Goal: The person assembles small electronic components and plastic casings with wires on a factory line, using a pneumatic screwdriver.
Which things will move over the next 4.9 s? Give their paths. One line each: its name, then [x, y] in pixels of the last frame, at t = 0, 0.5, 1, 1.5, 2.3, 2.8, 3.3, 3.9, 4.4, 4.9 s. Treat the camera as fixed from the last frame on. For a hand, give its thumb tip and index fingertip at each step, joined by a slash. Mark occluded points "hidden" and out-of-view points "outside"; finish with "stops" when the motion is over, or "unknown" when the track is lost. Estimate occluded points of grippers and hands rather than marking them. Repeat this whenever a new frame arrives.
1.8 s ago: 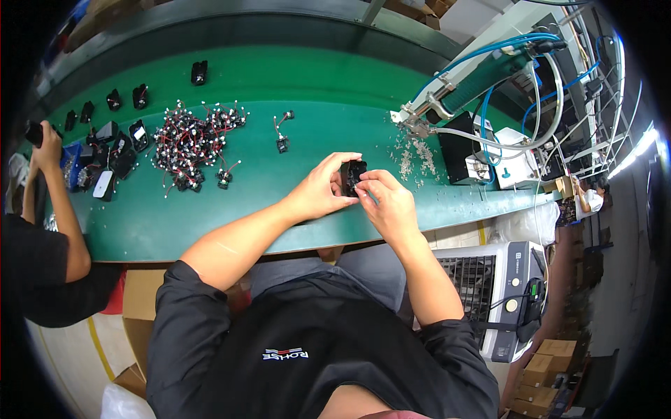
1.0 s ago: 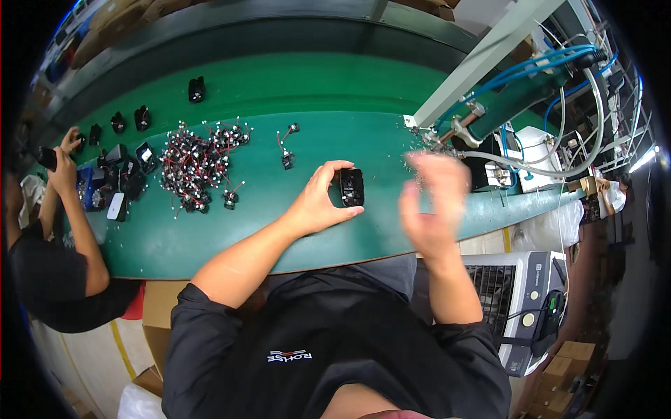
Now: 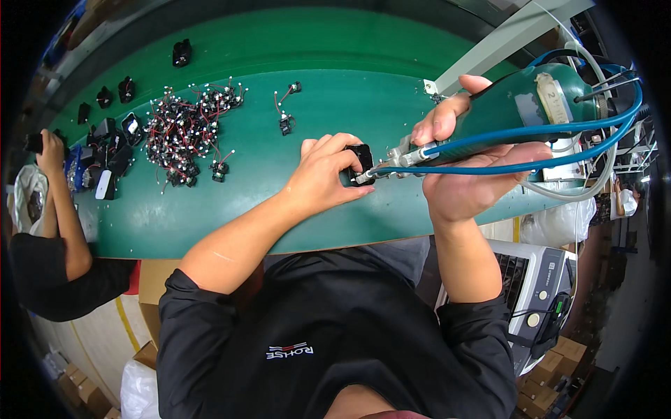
green pneumatic screwdriver: [493, 120] [478, 108] [469, 104] [464, 103] [556, 112] [548, 67] stops
black plastic casing: [359, 166] [356, 164] [359, 169] [359, 168] [238, 40] [172, 56] stops
black plastic casing: hidden hidden hidden hidden hidden hidden hidden hidden [160, 136] [336, 121]
small wired electronic component: [296, 88] [296, 88] [296, 88] [296, 88] [296, 88] [296, 88] [296, 88] [292, 97] [311, 104] [365, 171]
small wired electronic component: [286, 130] [286, 130] [286, 130] [286, 130] [286, 130] [286, 130] [309, 127] [289, 133] stops
small wired electronic component: [284, 122] [284, 122] [284, 122] [284, 122] [284, 122] [284, 122] [296, 122] [276, 132] stops
left hand: [363, 192]/[357, 171] [359, 190]/[354, 169] [363, 192]/[365, 144] [362, 193]/[364, 143] [240, 60]/[239, 28] [174, 72]/[174, 29] [119, 196]/[109, 187] [135, 158]/[119, 145] [189, 143]/[150, 115] [354, 128]/[345, 99]
right hand: [557, 167]/[465, 72] [546, 148]/[445, 68] [538, 144]/[435, 64] [533, 143]/[432, 65] [602, 131]/[548, 62] [349, 149]/[363, 113] [291, 126]/[294, 118] [301, 100]/[294, 88] [301, 106]/[306, 100] [365, 169]/[369, 165]

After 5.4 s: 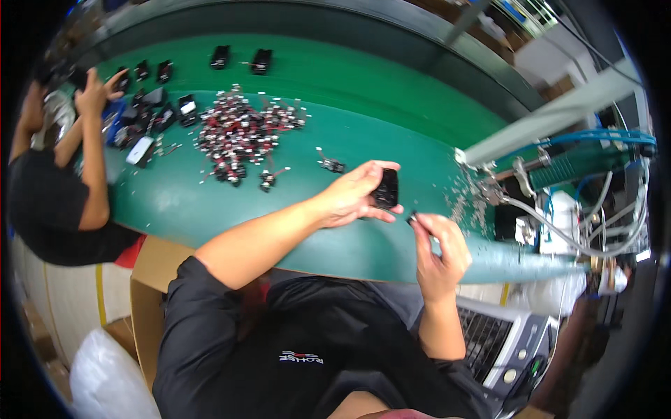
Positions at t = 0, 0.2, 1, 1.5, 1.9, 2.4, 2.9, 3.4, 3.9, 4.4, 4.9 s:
green pneumatic screwdriver: [561, 168] [561, 168] [561, 168] [550, 157] [527, 195] [510, 192] [508, 192] [545, 193] [499, 181] [495, 178] [500, 171]
black plastic casing: [385, 188] [389, 197] [387, 204] [389, 204] [387, 204] stops
small wired electronic component: [412, 219] [410, 213] [397, 208] hidden hidden hidden hidden hidden hidden hidden hidden
left hand: [378, 164]/[396, 166] [397, 230]/[404, 173] [389, 222]/[404, 180] [388, 229]/[392, 195] [389, 231]/[383, 208] [389, 232]/[381, 211] [389, 232]/[382, 211] [386, 231]/[395, 192] stops
right hand: [418, 223]/[424, 218] [410, 221]/[416, 215] [401, 225]/[395, 198] [596, 153]/[569, 123] [577, 241]/[522, 147] [553, 234]/[501, 153] [550, 231]/[500, 156] [598, 242]/[549, 138] [545, 219]/[482, 140] [536, 215]/[481, 144] unknown

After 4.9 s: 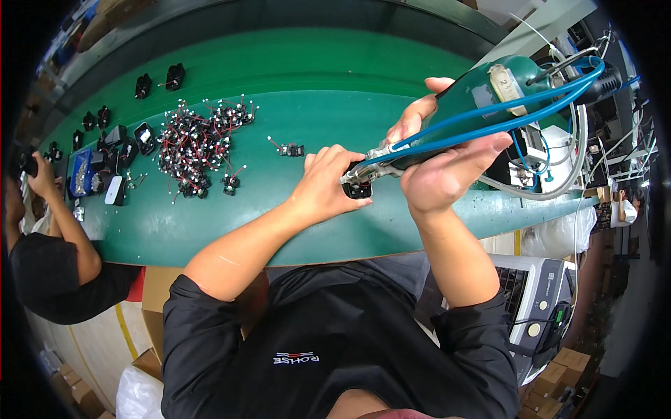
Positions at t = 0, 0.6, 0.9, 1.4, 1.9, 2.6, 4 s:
green pneumatic screwdriver: [457, 109] [459, 94] [552, 104] [535, 103] [546, 94] stops
black plastic casing: [356, 179] [350, 182] [341, 158] [267, 93] [223, 58] stops
left hand: [364, 203]/[361, 157] [357, 202]/[360, 152] [322, 125]/[366, 157] [259, 63]/[251, 35] [140, 263]/[128, 246] [238, 364]/[236, 376] [234, 336]/[240, 327]

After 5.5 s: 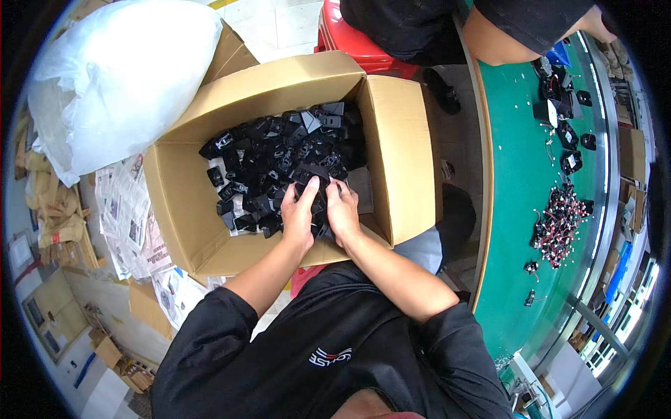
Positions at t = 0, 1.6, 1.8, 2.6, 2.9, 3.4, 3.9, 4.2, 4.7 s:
black plastic casing: hidden hidden hidden hidden hidden [516, 226] [518, 324] [513, 325] [503, 345]
small wired electronic component: [528, 302] [528, 302] [528, 302] [523, 286] [518, 288] [506, 302] [490, 335] [481, 353] [497, 353]
bunch of black plastic casings: [318, 199] [560, 172] [555, 189] [562, 219] stops
left hand: [314, 180]/[311, 179] [538, 163]/[540, 127] [539, 154]/[538, 121] [528, 179]/[553, 162] [514, 215]/[553, 211] [496, 223]/[533, 229] [522, 327]/[532, 309] [524, 327]/[525, 324] [503, 350]/[515, 337]
right hand: [329, 183]/[329, 178] [547, 192]/[569, 192] [568, 243]/[577, 240] [518, 280]/[533, 281] [517, 281]/[522, 282] [505, 301]/[516, 292] [487, 333]/[494, 333] [474, 352]/[479, 352] [493, 353]/[496, 354]

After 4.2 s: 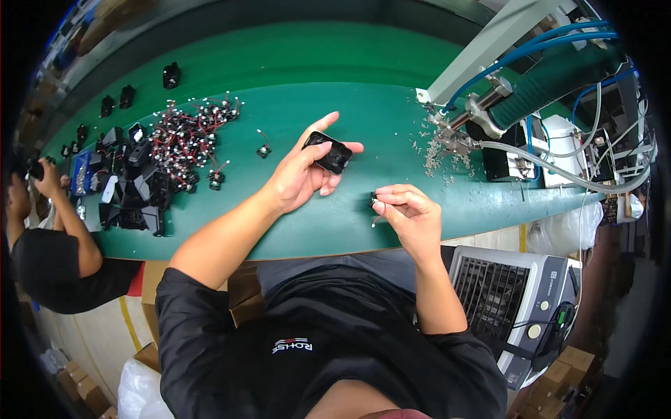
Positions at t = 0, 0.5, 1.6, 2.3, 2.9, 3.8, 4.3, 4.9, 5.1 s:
green pneumatic screwdriver: [524, 100] [524, 100] [524, 100] [505, 67] [462, 109] [500, 104] [460, 103] [452, 104] [454, 105]
black plastic casing: [328, 153] [350, 172] [354, 179] [339, 166] [344, 175] stops
small wired electronic component: [375, 199] [354, 184] [348, 180] hidden hidden hidden hidden hidden hidden
left hand: [324, 137]/[338, 121] [343, 184]/[355, 139] [357, 210]/[359, 153] [350, 193]/[340, 140] [353, 201]/[345, 180] [350, 200]/[348, 147] stops
right hand: [377, 206]/[378, 198] [366, 188]/[367, 182] [362, 191]/[367, 187] [561, 51]/[529, 28] [543, 143]/[427, 55] [602, 153]/[475, 19] [528, 135]/[414, 52] [514, 134]/[402, 61] [515, 136]/[403, 63]

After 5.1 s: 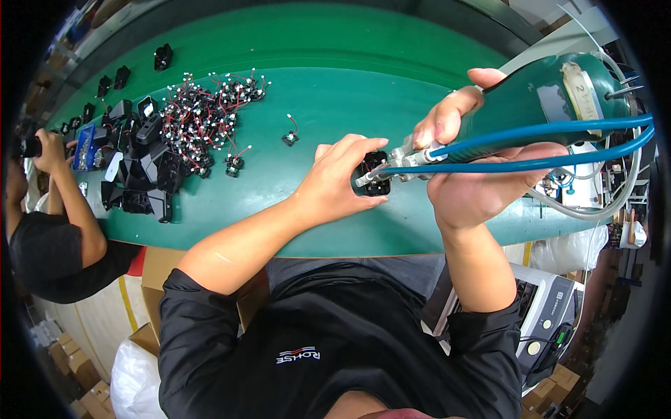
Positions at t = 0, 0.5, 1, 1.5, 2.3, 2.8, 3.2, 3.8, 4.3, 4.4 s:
green pneumatic screwdriver: [503, 118] [602, 141] [588, 144] [592, 126] stops
black plastic casing: [373, 174] [359, 133] [282, 33] [259, 32] stops
black plastic casing: hidden hidden hidden [170, 174] [346, 151] [372, 168] [372, 171] [374, 171] [372, 179] [373, 179]
small wired electronic component: [290, 137] [290, 137] [290, 137] [306, 122] [367, 185] [388, 173] [382, 168] [379, 170] [376, 185] [375, 184]
left hand: [379, 199]/[387, 141] [362, 159]/[363, 100] [273, 46]/outside [188, 194]/[165, 169] [355, 174]/[358, 132] [379, 180]/[377, 150] [380, 182]/[377, 154] [378, 187]/[377, 150] [373, 217]/[392, 156] [377, 209]/[384, 150]

